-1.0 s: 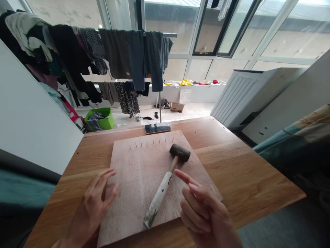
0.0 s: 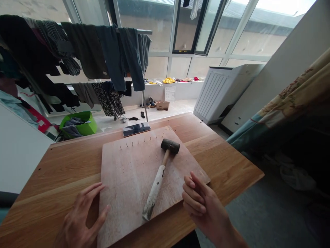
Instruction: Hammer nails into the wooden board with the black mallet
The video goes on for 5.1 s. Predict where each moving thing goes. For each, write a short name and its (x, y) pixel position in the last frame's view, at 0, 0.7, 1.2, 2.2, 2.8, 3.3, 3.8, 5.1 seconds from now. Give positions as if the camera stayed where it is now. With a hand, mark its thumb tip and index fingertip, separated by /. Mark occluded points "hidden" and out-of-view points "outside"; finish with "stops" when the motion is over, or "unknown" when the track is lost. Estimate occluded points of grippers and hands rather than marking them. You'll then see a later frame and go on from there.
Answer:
wooden board: (147, 178) (172, 164) (190, 149) (162, 174) (151, 181) (151, 181) (151, 181) (147, 182)
metal nail: (162, 135) (162, 135) (162, 135) (162, 135) (161, 139) hidden hidden (143, 176)
metal nail: (156, 137) (156, 137) (156, 137) (156, 137) (156, 137) (149, 141) hidden (133, 158)
metal nail: (150, 138) (150, 138) (150, 138) (150, 138) (150, 138) (150, 138) (143, 143) hidden
metal nail: (127, 146) (127, 146) (127, 146) (127, 146) (127, 146) (129, 149) hidden (126, 163)
metal nail: (121, 148) (121, 148) (121, 148) (121, 148) (121, 151) hidden hidden (124, 166)
left hand: (104, 205)/(105, 187) (141, 201)/(147, 182) (180, 186)/(177, 168) (130, 209)/(131, 192) (124, 148)/(124, 144) (130, 147)/(133, 144) (133, 146)/(137, 142) (99, 207)/(108, 195)
right hand: (193, 174)/(194, 189) (208, 192)/(181, 193) (213, 157)/(213, 151) (211, 179)/(208, 168) (164, 137)/(163, 139) (153, 140)/(154, 142) (150, 141)/(151, 145) (184, 154)/(184, 149)

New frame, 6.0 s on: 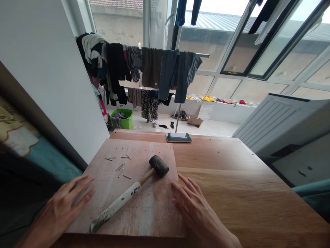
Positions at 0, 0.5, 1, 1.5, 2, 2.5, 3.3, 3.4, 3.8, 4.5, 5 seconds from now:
wooden board: (133, 180) (171, 191) (194, 187) stops
black mallet with white handle: (137, 186) (137, 186) (137, 186) (251, 206) (253, 209) (254, 205) (241, 182) (240, 178) (235, 172) (231, 162) (236, 169)
metal nail: (127, 177) (127, 177) (195, 185) (203, 176) (184, 163) (204, 156) (211, 155) (210, 154) (210, 154) (209, 151) (209, 151)
left hand: (90, 191)/(94, 180) (133, 205)/(136, 188) (187, 192)/(191, 191) (195, 176)/(197, 179) (187, 166)/(187, 168) (211, 157)/(208, 161) (213, 155)/(212, 155) (212, 155)/(212, 155) (212, 155)/(213, 155) (210, 152)/(210, 152) (210, 153)/(209, 153)
right hand: (177, 200)/(171, 184) (219, 195)/(214, 189) (211, 194)/(207, 190) (242, 201)/(245, 198) (240, 202)/(242, 188) (241, 201)/(239, 187) (231, 176)/(226, 172) (231, 171)/(227, 167) (226, 162)/(224, 164) (225, 154)/(223, 157) (229, 161)/(222, 159)

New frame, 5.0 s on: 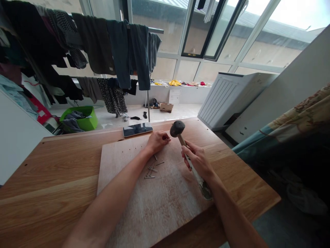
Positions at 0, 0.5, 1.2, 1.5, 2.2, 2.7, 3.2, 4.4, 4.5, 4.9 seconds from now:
black mallet with white handle: (187, 154) (186, 155) (188, 155) (187, 155) (186, 157) (185, 157) (181, 158) (183, 158) (182, 158) (181, 155)
metal nail: (155, 157) (155, 157) (155, 157) (158, 150) (163, 137) (162, 138) stops
metal nail: (160, 163) (160, 163) (160, 163) (160, 163) (160, 163) (160, 163) (160, 163) (155, 138) stops
right hand: (181, 147)/(177, 145) (180, 149)/(175, 145) (182, 146)/(179, 144) (182, 146)/(178, 145) (180, 147)/(177, 147) (178, 148)/(174, 147) (176, 152)/(172, 151) (177, 149)/(173, 147) (177, 150)/(173, 147) (173, 145)/(172, 146)

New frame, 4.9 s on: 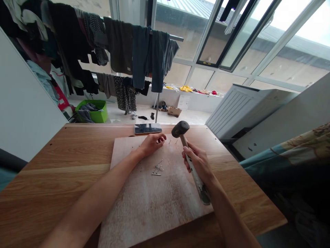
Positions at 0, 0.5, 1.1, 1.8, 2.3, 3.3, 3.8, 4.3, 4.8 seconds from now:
black mallet with white handle: (189, 158) (183, 163) (183, 163) (182, 163) (181, 164) (175, 166) (175, 166) (179, 164) (178, 165)
metal nail: (160, 163) (160, 163) (160, 163) (156, 143) stops
metal nail: hidden hidden hidden (158, 169) (158, 169) (158, 169) (158, 169) (160, 169) (149, 143)
left hand: (163, 143)/(166, 142) (165, 143)/(166, 139) (163, 154)/(161, 150) (153, 145)/(155, 147) (155, 145)/(158, 147) (156, 144)/(158, 145) (155, 144)/(157, 145) (157, 170)/(156, 167) (147, 147)/(148, 149)
right hand: (183, 147)/(181, 148) (177, 154)/(174, 153) (176, 153)/(174, 153) (177, 152)/(176, 156) (176, 154)/(174, 154) (170, 159)/(165, 150) (170, 159)/(166, 150) (174, 155)/(169, 150) (174, 156)/(170, 148)

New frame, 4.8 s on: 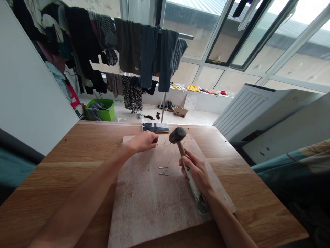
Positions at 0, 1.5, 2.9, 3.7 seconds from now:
black mallet with white handle: (187, 165) (174, 166) (180, 164) (173, 167)
metal nail: (163, 167) (163, 167) (149, 143) (152, 142)
left hand: (154, 145)/(155, 147) (159, 144)/(158, 145) (148, 147)/(147, 146) (154, 145)/(154, 145)
right hand: (183, 156)/(178, 148) (170, 157)/(166, 149) (176, 154)/(172, 152) (169, 156)/(165, 153)

